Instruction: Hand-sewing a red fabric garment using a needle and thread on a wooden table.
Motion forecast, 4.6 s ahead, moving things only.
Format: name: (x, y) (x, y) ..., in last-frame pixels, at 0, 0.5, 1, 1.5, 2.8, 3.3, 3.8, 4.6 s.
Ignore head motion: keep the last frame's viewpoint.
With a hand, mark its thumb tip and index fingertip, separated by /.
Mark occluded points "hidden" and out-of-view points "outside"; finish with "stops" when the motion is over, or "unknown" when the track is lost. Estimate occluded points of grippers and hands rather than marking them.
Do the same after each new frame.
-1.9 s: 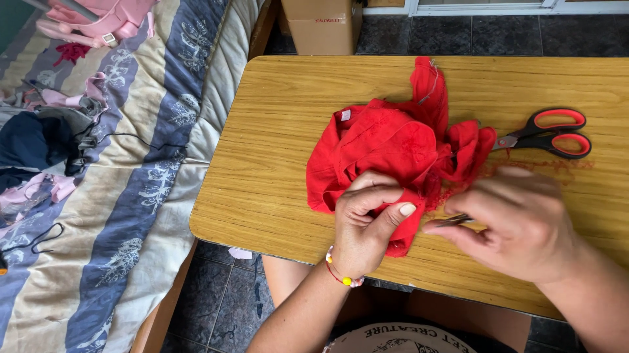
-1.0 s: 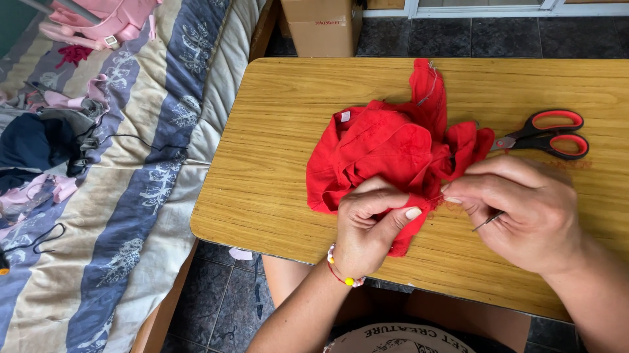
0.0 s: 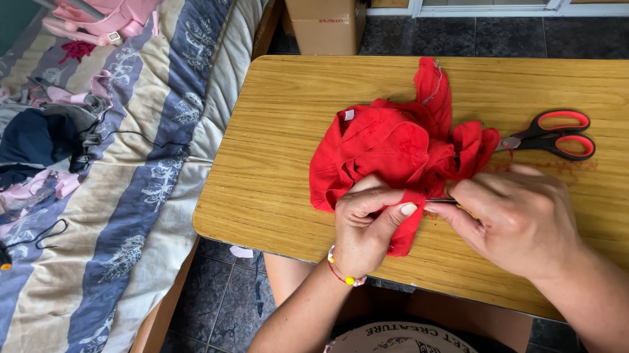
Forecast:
small metal thread snips: (444, 201) (442, 200) (441, 201) (443, 200) (440, 195) (438, 196) (434, 197) (432, 195)
right hand: (424, 207)/(471, 211) (425, 204)/(472, 212) (423, 205)/(470, 212) (425, 205)/(471, 211) (420, 203)/(464, 209) (422, 204)/(460, 208) (428, 203)/(450, 209) (430, 207)/(445, 200)

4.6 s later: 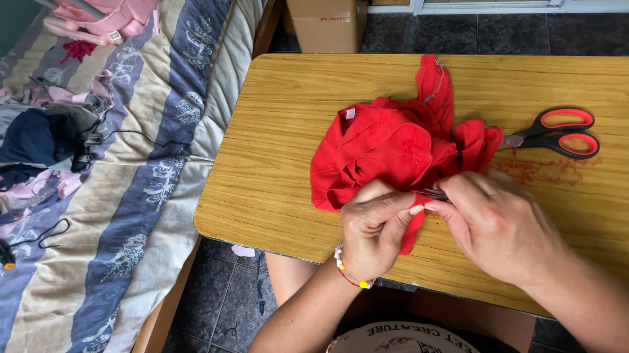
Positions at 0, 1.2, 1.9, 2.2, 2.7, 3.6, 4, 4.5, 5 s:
small metal thread snips: (433, 194) (476, 220) (562, 168) (510, 205) (533, 195) (556, 182) (516, 184) (439, 195) (439, 195)
right hand: (432, 206)/(447, 199) (427, 222)/(436, 182) (521, 131)/(517, 135) (449, 204)/(450, 166) (468, 176)/(475, 173) (495, 153)/(502, 155) (475, 179)/(492, 156) (431, 200)/(453, 203) (429, 200)/(453, 202)

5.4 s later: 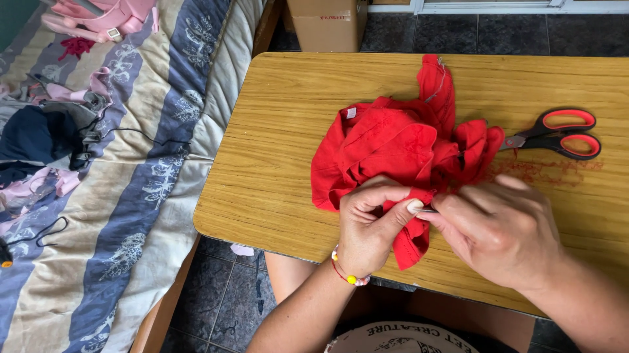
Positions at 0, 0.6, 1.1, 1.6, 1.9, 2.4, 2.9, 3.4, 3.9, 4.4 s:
small metal thread snips: (427, 210) (492, 219) (574, 183) (523, 166) (495, 201) (478, 184) (500, 206) (505, 202) (501, 207) (522, 187)
left hand: (420, 203)/(422, 194) (419, 199)/(427, 194) (411, 196)/(416, 192) (417, 199)/(421, 212) (430, 210)/(440, 212) (439, 222)/(448, 210) (429, 215)/(434, 204) (430, 217)/(433, 205) (427, 212)/(429, 208) (427, 211)/(427, 208)
right hand: (424, 207)/(449, 218) (448, 191)/(449, 190) (524, 145)/(524, 149) (529, 168)/(507, 125) (469, 182)/(437, 165) (462, 183)/(441, 175) (445, 206)/(432, 190) (447, 194)/(449, 194) (452, 188)/(451, 190) (468, 169)/(471, 173)

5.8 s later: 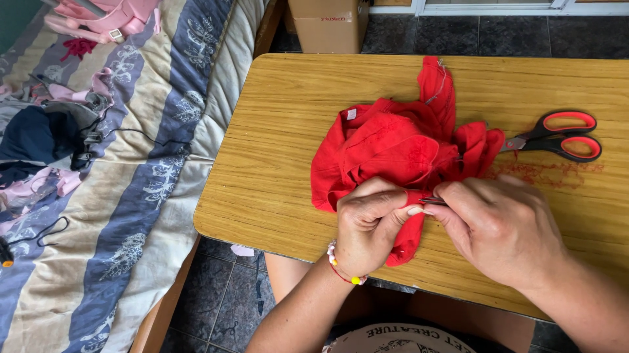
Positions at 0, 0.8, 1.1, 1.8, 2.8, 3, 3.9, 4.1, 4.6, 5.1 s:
small metal thread snips: (434, 201) (476, 217) (504, 211) (442, 201) (432, 199) (428, 205) (535, 195) (545, 193) (478, 191) (440, 199)
left hand: (414, 206)/(419, 202) (414, 204)/(425, 198) (415, 202)/(426, 197) (417, 203)/(420, 191) (420, 206)/(422, 199) (418, 204)/(421, 202) (416, 204)/(430, 196) (418, 202)/(430, 193) (420, 202)/(424, 193) (419, 204)/(422, 193)
right hand: (426, 207)/(446, 202) (439, 201)/(435, 194) (472, 175)/(469, 179) (440, 205)/(453, 203) (431, 207)/(452, 210) (428, 212)/(452, 218) (497, 157)/(493, 162) (511, 150)/(503, 158) (460, 191)/(480, 180) (432, 206)/(449, 199)

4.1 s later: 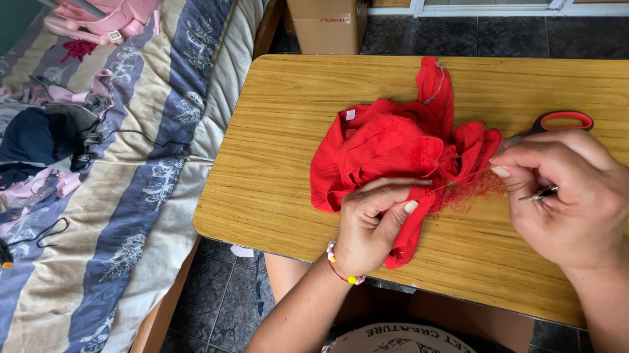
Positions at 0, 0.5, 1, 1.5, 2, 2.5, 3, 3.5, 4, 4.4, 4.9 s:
small metal thread snips: (542, 193) (476, 191) (438, 200) (437, 201) (473, 230) (497, 218) (583, 174) (532, 193) (496, 182) (467, 194) (617, 181)
left hand: (416, 202)/(428, 193) (418, 202)/(423, 193) (417, 204)/(420, 193) (420, 207)/(423, 196) (420, 206)/(428, 197) (420, 210)/(427, 201) (407, 202)/(414, 206) (422, 209)/(424, 212) (427, 224)/(430, 218) (425, 221)/(430, 215) (419, 219)/(421, 214)
right hand: (508, 151)/(500, 158) (458, 191)/(478, 180) (431, 206)/(448, 199) (430, 205)/(447, 200) (430, 221)/(440, 197) (462, 183)/(459, 186) (538, 140)/(539, 142) (489, 165)/(472, 146) (475, 160)/(458, 163) (453, 184)/(433, 176) (564, 153)/(545, 155)

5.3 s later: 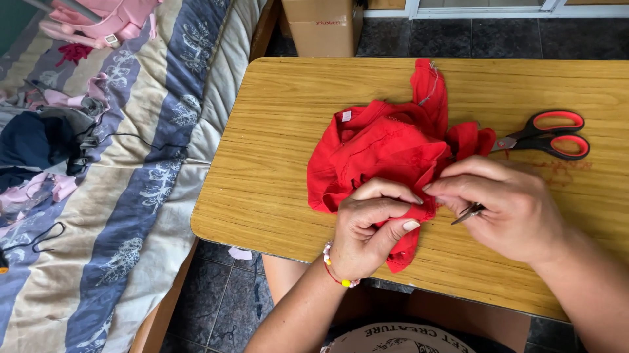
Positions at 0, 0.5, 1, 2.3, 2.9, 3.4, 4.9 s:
small metal thread snips: (469, 213) (612, 177) (620, 131) (464, 195) (430, 201) (428, 203) (586, 165)
left hand: (415, 219)/(420, 212) (418, 216)/(419, 205) (414, 210)/(415, 203) (409, 208)/(411, 196) (409, 209)/(409, 196) (411, 209)/(412, 198) (405, 207)/(408, 204)
right hand: (444, 196)/(431, 189) (561, 137)/(561, 145) (551, 116)/(554, 87) (450, 196)/(461, 187) (423, 205)/(440, 205) (422, 206)/(439, 205) (543, 132)/(540, 134)

